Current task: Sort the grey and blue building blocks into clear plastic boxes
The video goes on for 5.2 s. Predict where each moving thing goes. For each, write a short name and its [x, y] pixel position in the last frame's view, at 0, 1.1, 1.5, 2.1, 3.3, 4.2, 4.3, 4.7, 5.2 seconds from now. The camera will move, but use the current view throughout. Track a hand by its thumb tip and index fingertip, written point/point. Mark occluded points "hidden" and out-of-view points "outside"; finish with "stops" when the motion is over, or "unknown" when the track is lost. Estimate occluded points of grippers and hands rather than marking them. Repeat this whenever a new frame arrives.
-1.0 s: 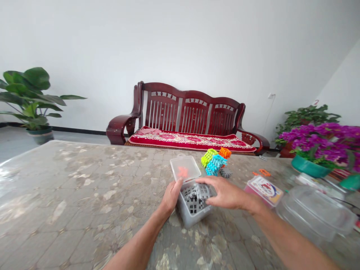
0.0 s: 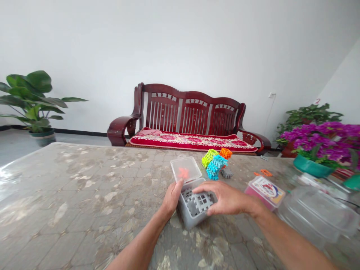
stack of grey waffle blocks: [202, 200] [200, 192] [196, 196] [196, 194] stops
right hand: [209, 216]/[192, 193] [204, 199]/[193, 182] [201, 200]/[197, 195] [202, 198]/[200, 197] [202, 194]/[199, 193] [225, 174]/[225, 168] [222, 176]/[222, 169] [221, 172]/[226, 169] unknown

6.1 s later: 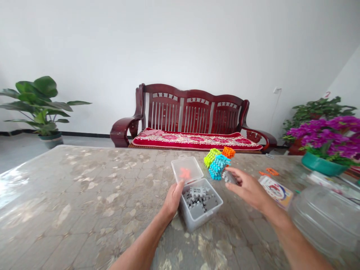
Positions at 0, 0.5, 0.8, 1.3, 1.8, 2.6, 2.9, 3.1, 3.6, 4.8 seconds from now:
small bunch of grey waffle blocks: [229, 178] [193, 189] [201, 188] [199, 194] [196, 196] [199, 195] stops
single grey waffle block: hidden [229, 174] [229, 174] [229, 174] [229, 174] [229, 174] [229, 174] [229, 174] [230, 171] [230, 186]
right hand: [227, 185]/[224, 170] [195, 196]/[190, 181] [204, 193]/[202, 176] [205, 193]/[203, 193] [197, 194]/[191, 190] [208, 183]/[203, 180] [233, 175]/[231, 167] [232, 181]/[233, 169] [227, 172]/[234, 167] [228, 187]/[228, 185]

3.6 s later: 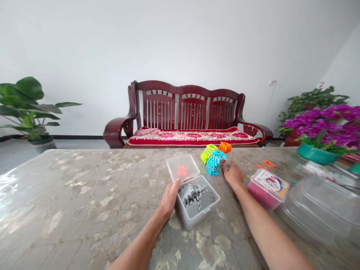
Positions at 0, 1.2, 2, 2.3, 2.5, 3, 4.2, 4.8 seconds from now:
single grey waffle block: [227, 167] [227, 181] [200, 210] [196, 210] [199, 255] stops
left hand: [181, 178]/[189, 179] [181, 179]/[188, 180] [181, 178]/[188, 179] [180, 177]/[185, 180] [176, 178]/[172, 172] [201, 213]/[197, 193] [221, 189]/[217, 173] [217, 179]/[215, 168]
right hand: [224, 167]/[231, 161] [225, 182]/[225, 180] [206, 193]/[199, 180] [201, 210]/[194, 194] [198, 199]/[196, 198] [204, 185]/[203, 187] [210, 177]/[206, 175] [209, 181]/[205, 179]

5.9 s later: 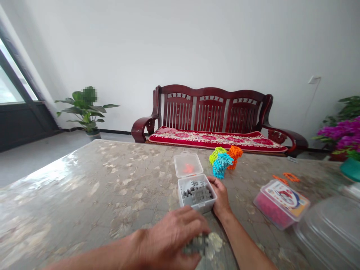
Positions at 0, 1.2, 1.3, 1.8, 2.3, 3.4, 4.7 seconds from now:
single grey waffle block: [196, 245] [192, 193] [192, 193] [197, 193] [197, 192] [200, 192] [195, 188]
left hand: [196, 254]/[210, 235] [190, 196]/[196, 190] [190, 195]/[195, 191] [196, 190]/[196, 191] [197, 195]/[201, 183] [199, 183]/[202, 187] [175, 154]/[177, 154]

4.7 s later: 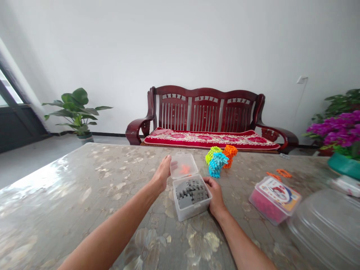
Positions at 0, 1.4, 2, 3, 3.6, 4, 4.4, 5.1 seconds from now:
small clear box with hinged lid: [192, 197] [191, 194] [190, 190] [190, 188] [227, 182] [274, 174] [280, 174] [277, 175]
left hand: [171, 155]/[173, 156] [192, 203]/[202, 189] [187, 199]/[198, 186] [184, 199]/[177, 172] [222, 197]/[208, 165] [273, 189]/[255, 156] [278, 189]/[266, 160] [186, 190]/[187, 175]
right hand: [201, 181]/[200, 181] [205, 181]/[197, 173] [202, 183]/[198, 173] [205, 185]/[199, 169] unknown

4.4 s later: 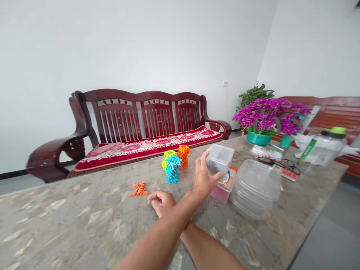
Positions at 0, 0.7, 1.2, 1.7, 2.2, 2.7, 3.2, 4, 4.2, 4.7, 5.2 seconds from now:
large clear lidded container: [257, 182] [257, 182] [257, 182] [256, 183] [258, 193] [183, 236] [133, 221] [141, 230] [142, 231] [143, 234] [143, 235]
left hand: [221, 175]/[209, 152] [139, 216]/[138, 197] [135, 227]/[143, 216] [136, 229]/[146, 220] [136, 230]/[147, 220] [133, 221]/[142, 211] [111, 207]/[126, 196] [128, 206]/[134, 190] [128, 206]/[135, 191] [125, 203]/[137, 194] [128, 205]/[139, 200]
right hand: [153, 202]/[146, 202] [157, 198]/[149, 198] [179, 190]/[171, 183] [247, 187]/[248, 176] [255, 198]/[252, 186] [190, 264]/[173, 247] [108, 258]/[107, 239] [145, 192]/[148, 203] [145, 193]/[146, 200] [146, 193]/[145, 196] [149, 192]/[149, 201]

